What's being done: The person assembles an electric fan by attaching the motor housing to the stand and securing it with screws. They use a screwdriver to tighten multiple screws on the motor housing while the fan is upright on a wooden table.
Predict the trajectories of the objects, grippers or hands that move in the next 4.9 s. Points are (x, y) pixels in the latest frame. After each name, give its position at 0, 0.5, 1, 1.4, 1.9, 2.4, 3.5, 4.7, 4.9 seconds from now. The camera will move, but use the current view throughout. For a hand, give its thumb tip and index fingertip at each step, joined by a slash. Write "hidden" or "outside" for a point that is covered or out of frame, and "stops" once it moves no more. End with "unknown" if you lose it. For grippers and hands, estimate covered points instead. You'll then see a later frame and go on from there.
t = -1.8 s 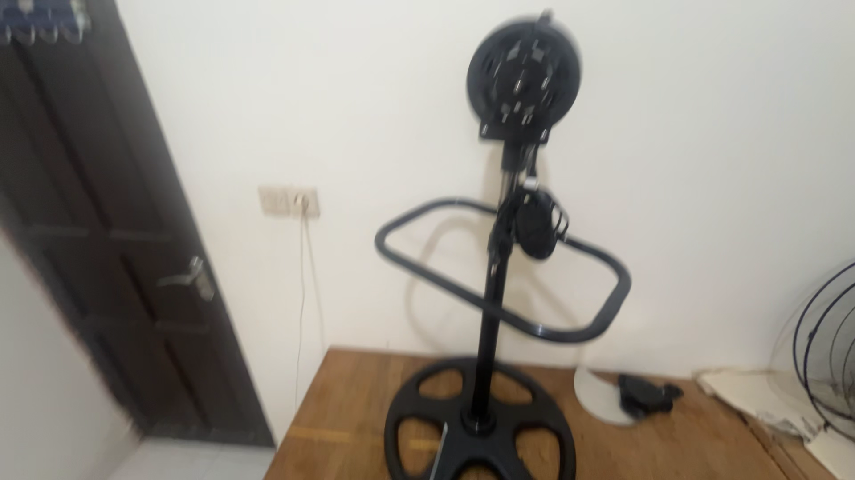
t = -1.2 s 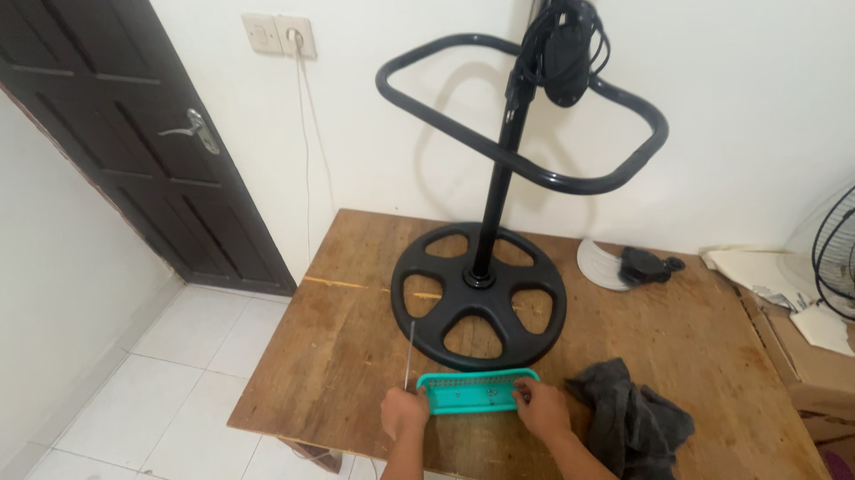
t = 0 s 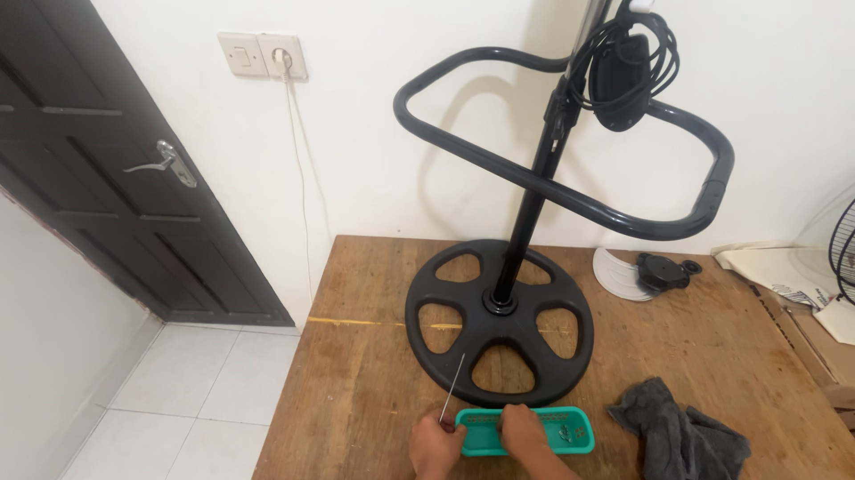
orange-handled screwdriver: (445, 409) (444, 408) (446, 407) (464, 416) (470, 406) (495, 313) (502, 29) outside outside
left hand: (462, 428)/(452, 423) (460, 428)/(450, 424) (463, 426)/(450, 423) (470, 427)/(461, 424) (478, 411)/(468, 415) (505, 305)/(499, 327) (558, 30)/(537, 83) outside outside
right hand: (506, 432)/(502, 429) (510, 418)/(509, 420) (513, 422)/(512, 422) (506, 433)/(506, 429) (502, 414)/(506, 408) (690, 274)/(683, 277) outside outside outside

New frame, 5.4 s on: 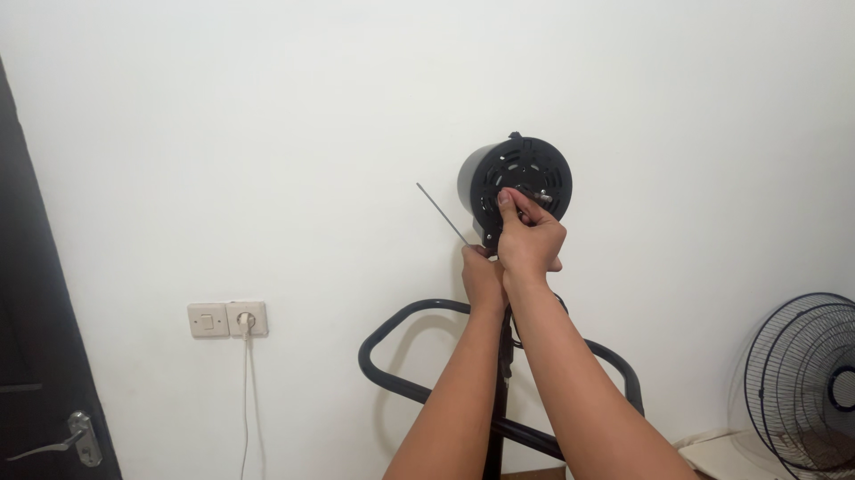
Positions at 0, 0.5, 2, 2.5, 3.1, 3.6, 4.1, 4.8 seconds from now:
orange-handled screwdriver: (465, 241) (450, 240) (430, 205) (432, 201) (453, 240) (468, 237) (481, 234) hidden
left hand: (512, 251)/(484, 254) (500, 237)/(471, 243) (489, 191)/(457, 206) (486, 200)/(460, 210) (464, 260)/(454, 254) (470, 251)/(460, 246) (485, 248)/(478, 243) (500, 229)/(492, 235)
right hand: (503, 195)/(503, 197) (499, 198)/(501, 200) (499, 195)/(561, 192) (495, 194)/(555, 191) stops

